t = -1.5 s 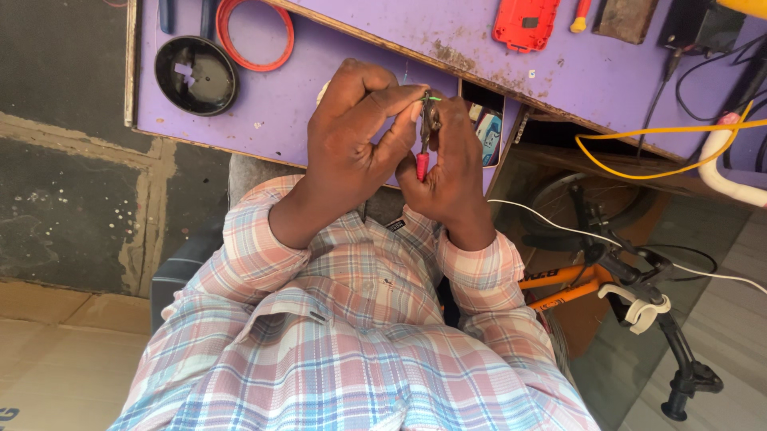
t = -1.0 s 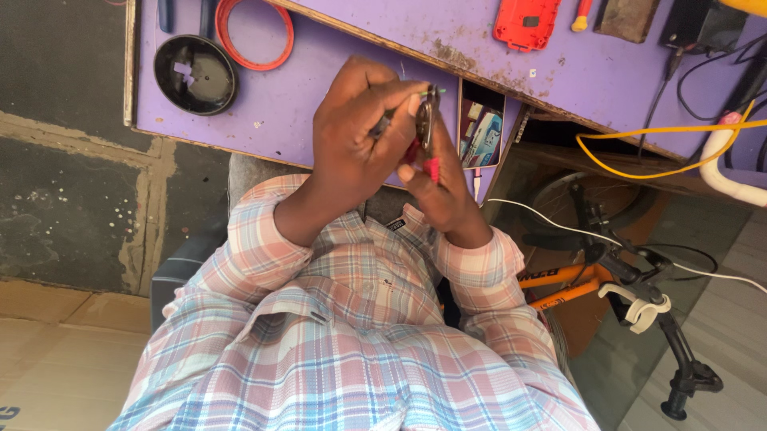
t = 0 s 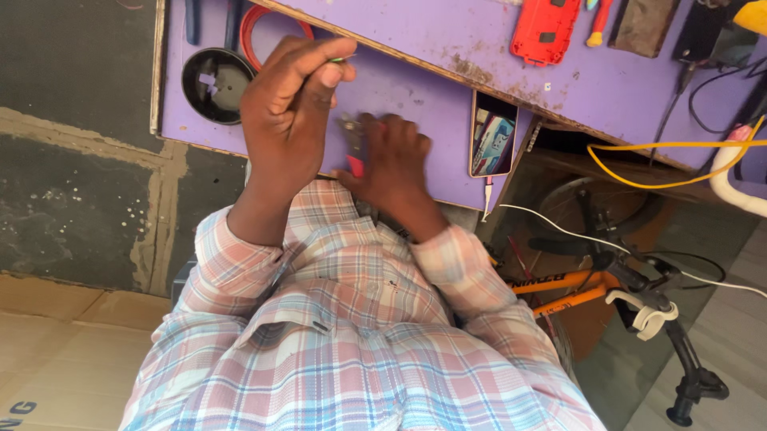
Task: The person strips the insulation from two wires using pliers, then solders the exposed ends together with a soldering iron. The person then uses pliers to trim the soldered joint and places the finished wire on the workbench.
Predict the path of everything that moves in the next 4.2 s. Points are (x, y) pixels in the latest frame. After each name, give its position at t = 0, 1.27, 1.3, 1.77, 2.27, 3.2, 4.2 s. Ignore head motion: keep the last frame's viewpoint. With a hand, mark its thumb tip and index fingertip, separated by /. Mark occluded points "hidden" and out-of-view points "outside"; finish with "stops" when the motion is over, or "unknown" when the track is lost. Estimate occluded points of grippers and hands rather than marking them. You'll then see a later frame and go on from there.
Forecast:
red-handled wire stripping pliers: (356, 146) (330, 125) stops
small component with green and blue wires: (336, 62) (394, 96) (395, 97) (405, 93) (437, 76) (424, 84) (427, 72)
yellow soldering iron: hidden hidden hidden hidden hidden (733, 232) (526, 170)
left hand: (334, 70)/(342, 53) (387, 95)/(387, 83) (389, 95)/(389, 84) (404, 90)/(403, 82) (441, 72)/(439, 61) (424, 72)/(425, 60) (427, 70)/(429, 66)
right hand: (338, 175)/(364, 113) (407, 116)/(426, 92) (408, 115)/(426, 94) (504, 102)/(505, 103) (708, 81)/(747, 73) (741, 170)/(743, 173) (500, 148)/(521, 144)

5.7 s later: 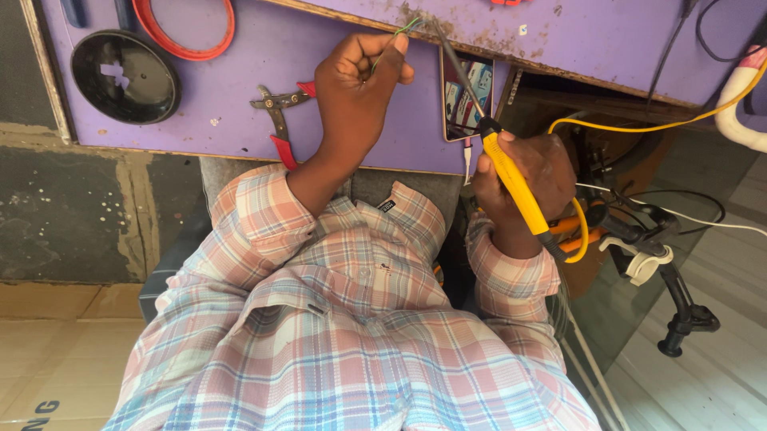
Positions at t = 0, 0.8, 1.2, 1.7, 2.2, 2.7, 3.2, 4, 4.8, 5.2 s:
small component with green and blue wires: (388, 48) (388, 50) (388, 51) (388, 52) (388, 53) (389, 53) (385, 60) (379, 64) stops
yellow soldering iron: (501, 163) (498, 160) (499, 162) (499, 158) (508, 156) (511, 154) (512, 160) (510, 157) (521, 152) (505, 156)
right hand: (476, 152)/(504, 138) (472, 149)/(501, 133) (473, 149)/(501, 135) (472, 148)/(497, 133) (476, 140)/(506, 124) (481, 139)/(509, 123) (486, 144)/(514, 131) (484, 143)/(511, 127) (495, 141)/(524, 122) (480, 144)/(504, 129)

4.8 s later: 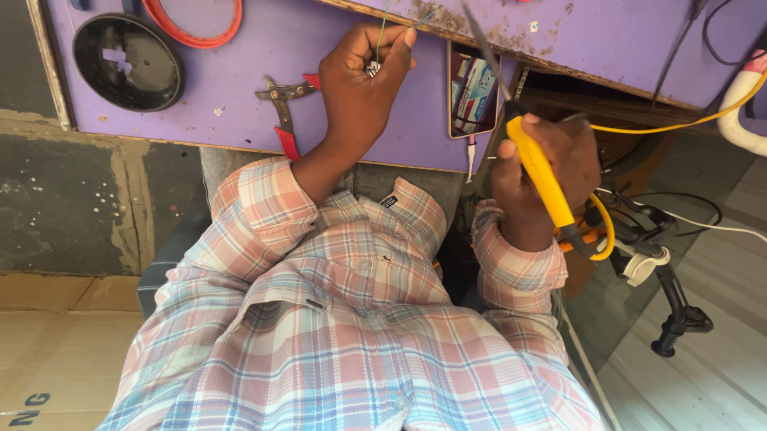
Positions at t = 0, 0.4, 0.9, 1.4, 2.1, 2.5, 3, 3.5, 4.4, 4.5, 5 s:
yellow soldering iron: (526, 148) (510, 153) (508, 152) (509, 150) (507, 146) (508, 147) (516, 156) (519, 150) (518, 143) stops
right hand: (500, 137)/(530, 119) (485, 139)/(509, 126) (483, 140)/(505, 126) (480, 137)/(508, 121) (476, 132)/(501, 118) (478, 134)/(503, 117) (490, 142)/(516, 125) (489, 139)/(515, 120) (488, 132)/(513, 112) stops

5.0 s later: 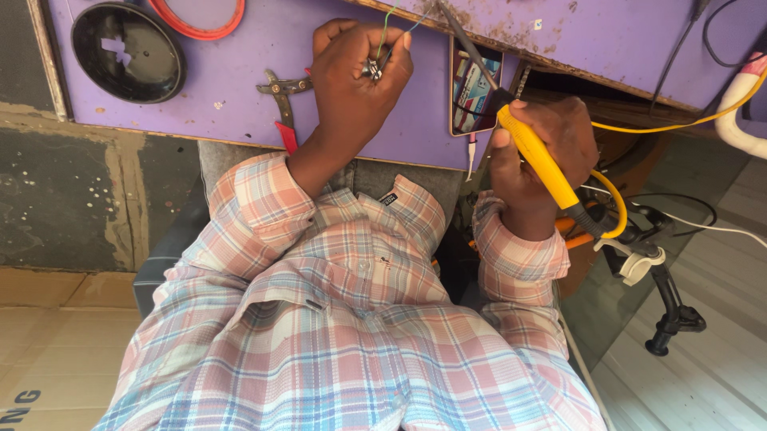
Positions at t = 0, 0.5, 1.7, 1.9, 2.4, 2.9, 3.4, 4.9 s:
yellow soldering iron: (521, 136) (525, 154) (510, 146) (512, 146) (509, 148) (512, 149) (509, 148) (513, 142)
right hand: (492, 124)/(519, 108) (494, 146)/(523, 124) (481, 133)/(507, 117) (483, 134)/(510, 115) (481, 138)/(507, 121) (483, 136)/(509, 119) stops

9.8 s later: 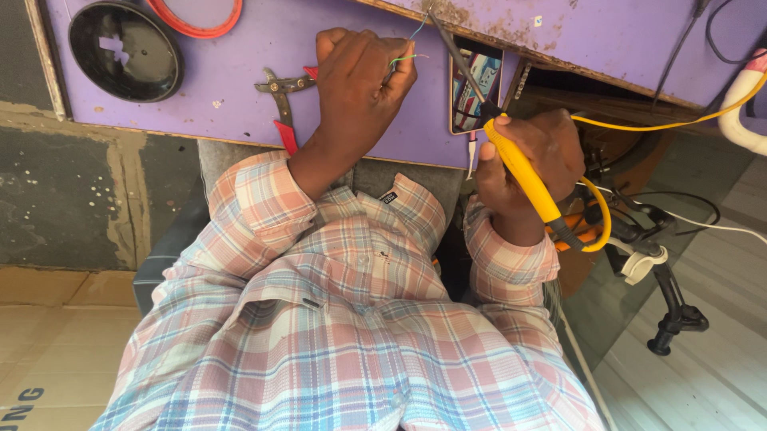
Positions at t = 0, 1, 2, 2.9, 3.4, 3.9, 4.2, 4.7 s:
small component with green and blue wires: (394, 62) (389, 57) (406, 44) (404, 47) stops
yellow soldering iron: (507, 150) (525, 154) (520, 152) (510, 144) stops
left hand: (415, 51)/(405, 52) (415, 54)/(406, 46) (425, 22)/(404, 52) (425, 25)/(407, 50) stops
right hand: (478, 137)/(502, 120) (494, 149)/(524, 127) (492, 142)/(519, 122) (480, 131)/(507, 115) stops

